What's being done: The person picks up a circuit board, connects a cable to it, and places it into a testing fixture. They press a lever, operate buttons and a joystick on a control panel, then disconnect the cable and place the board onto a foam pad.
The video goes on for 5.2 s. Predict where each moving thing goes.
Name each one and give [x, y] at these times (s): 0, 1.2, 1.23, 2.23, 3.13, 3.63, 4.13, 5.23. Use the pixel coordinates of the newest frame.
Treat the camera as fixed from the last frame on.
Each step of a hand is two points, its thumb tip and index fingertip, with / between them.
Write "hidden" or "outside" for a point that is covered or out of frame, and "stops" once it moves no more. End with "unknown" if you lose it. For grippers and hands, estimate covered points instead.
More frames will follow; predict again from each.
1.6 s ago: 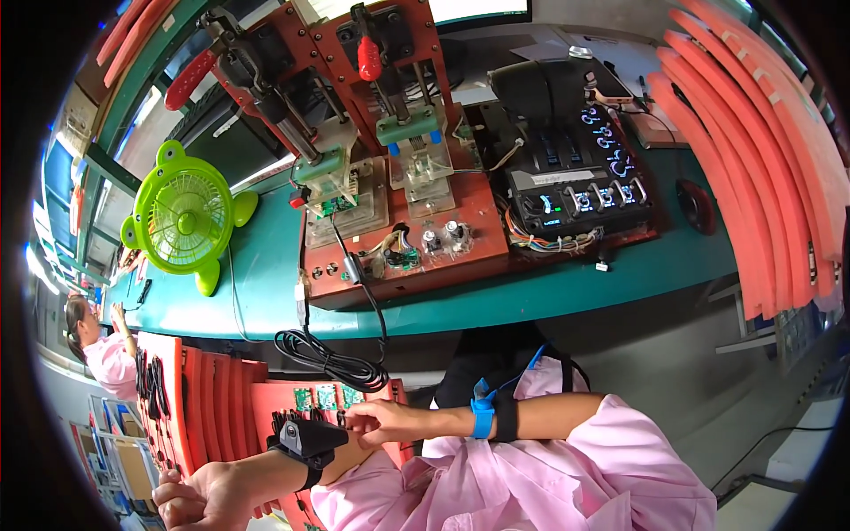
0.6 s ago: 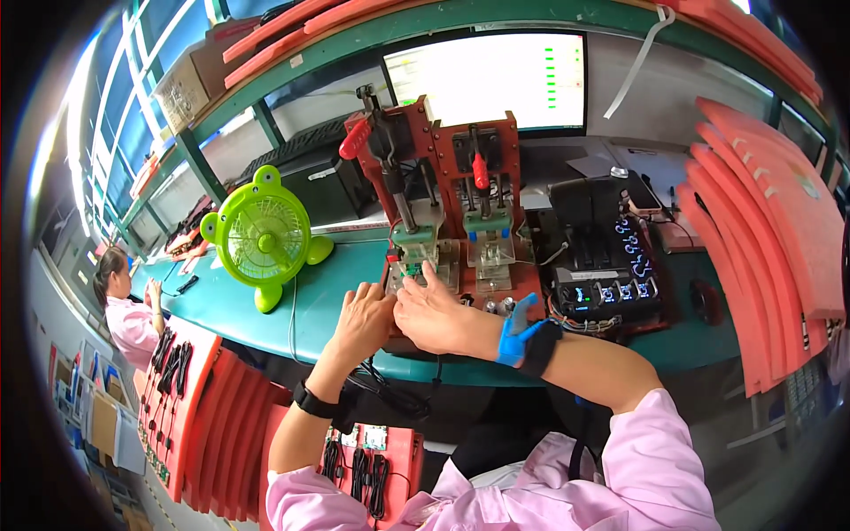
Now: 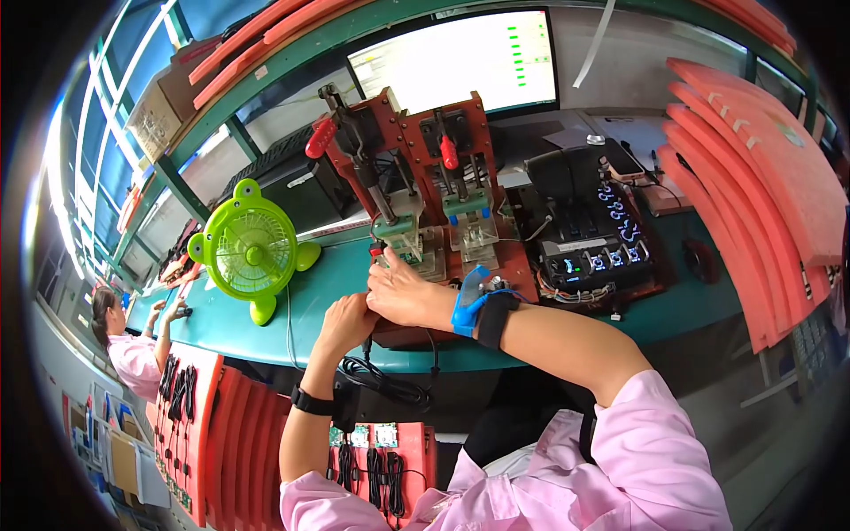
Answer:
left hand: [374, 308]/[366, 305] [387, 331]/[387, 308] [388, 333]/[388, 309] [416, 337]/[419, 313] [464, 317]/[459, 308] [454, 318]/[451, 300] [453, 331]/[434, 295] [432, 339]/[427, 303]
right hand: [383, 304]/[386, 299] [400, 326]/[401, 312] [401, 327]/[402, 312] [449, 348]/[436, 316] [501, 364]/[507, 364] [486, 347]/[481, 329] [489, 349]/[471, 308] [501, 346]/[490, 329]

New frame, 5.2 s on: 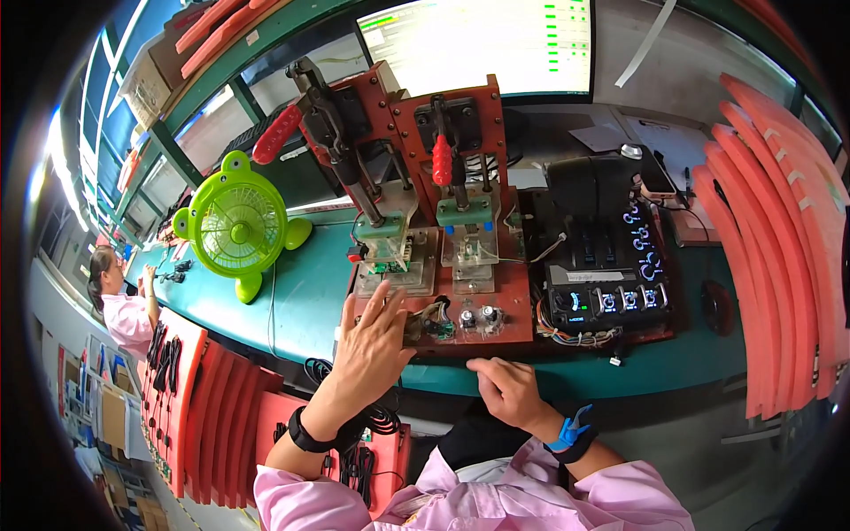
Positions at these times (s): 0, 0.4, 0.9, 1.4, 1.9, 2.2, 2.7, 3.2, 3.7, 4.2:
left hand: [407, 356]/[404, 318] [402, 358]/[398, 312] [434, 362]/[431, 303] [443, 357]/[438, 295] unknown
right hand: [480, 375]/[469, 357] [480, 380]/[473, 375] [478, 386]/[472, 381] [477, 380]/[477, 375] stops

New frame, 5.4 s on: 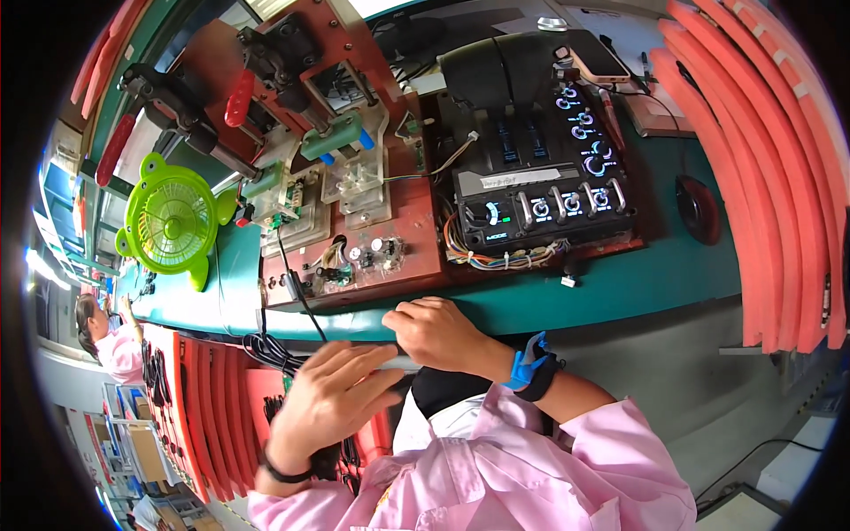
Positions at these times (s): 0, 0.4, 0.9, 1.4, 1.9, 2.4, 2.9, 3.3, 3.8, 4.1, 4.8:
left hand: [390, 396]/[393, 371] [447, 330]/[435, 334] [461, 338]/[440, 347] [466, 346]/[443, 355] [465, 344]/[444, 353] [462, 338]/[446, 346] stops
right hand: [401, 336]/[399, 331] [470, 223]/[471, 212] [479, 231]/[485, 221] [499, 236]/[494, 226] [553, 205]/[555, 201] [588, 211]/[593, 207] [594, 172]/[598, 163] [592, 171]/[595, 168] [587, 145]/[605, 149] [592, 144]/[604, 142] [578, 124]/[575, 121]

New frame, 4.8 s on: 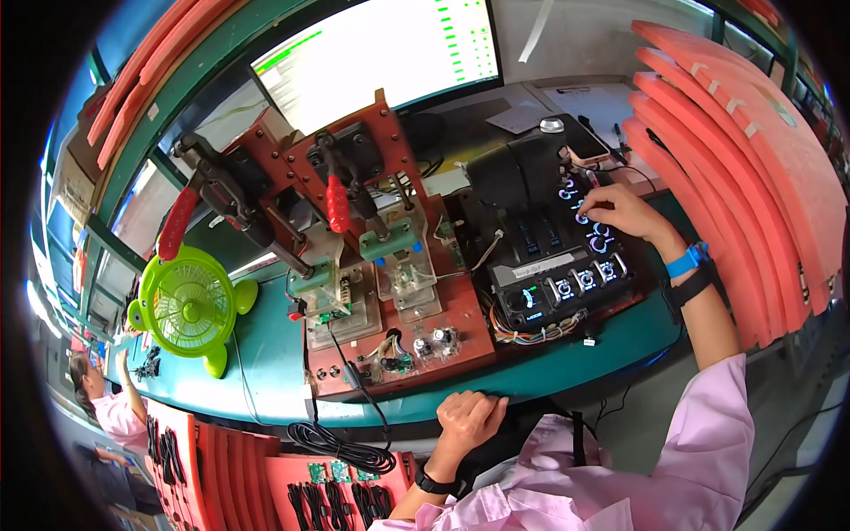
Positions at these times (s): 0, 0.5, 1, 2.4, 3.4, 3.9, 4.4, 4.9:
black throttle joystick handle: [497, 175] [497, 175] [497, 175] [509, 184] [488, 191] [488, 191] [495, 178] [488, 183]
left hand: [503, 398]/[493, 409] [500, 400]/[490, 410] [501, 402]/[492, 412] [510, 417]/[490, 430] [503, 406]/[492, 415] stops
right hand: [586, 214]/[582, 211] [571, 197]/[568, 193] [568, 176]/[569, 171] [452, 159]/[487, 159] [500, 183]/[482, 134] [532, 248]/[529, 182] [434, 160]/[464, 158] [429, 168]/[466, 171]

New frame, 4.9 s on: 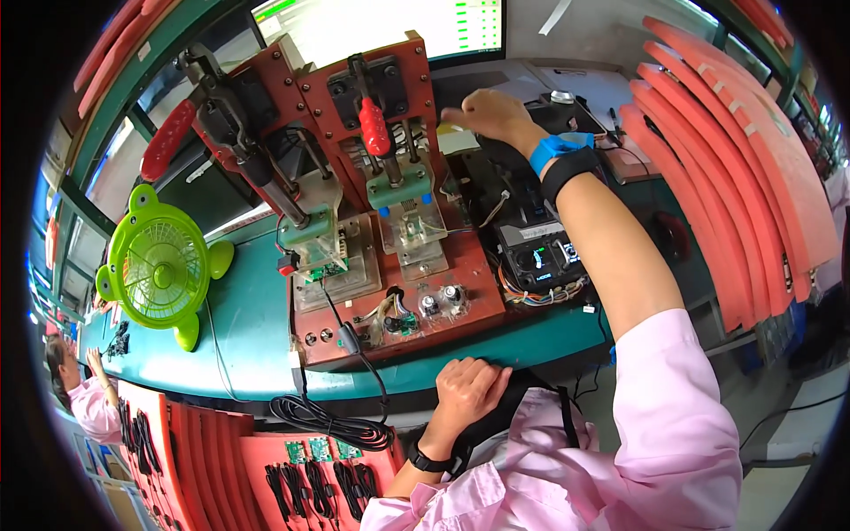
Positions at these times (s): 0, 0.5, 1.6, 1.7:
black throttle joystick handle: [502, 138] [489, 109] [502, 85] [518, 81]
left hand: [505, 368]/[494, 378] [504, 330]/[492, 345] [493, 341]/[479, 357] [501, 342]/[486, 357]
right hand: [440, 118]/[476, 127] [451, 104]/[466, 99] [451, 76]/[456, 82] [476, 61]/[483, 72]

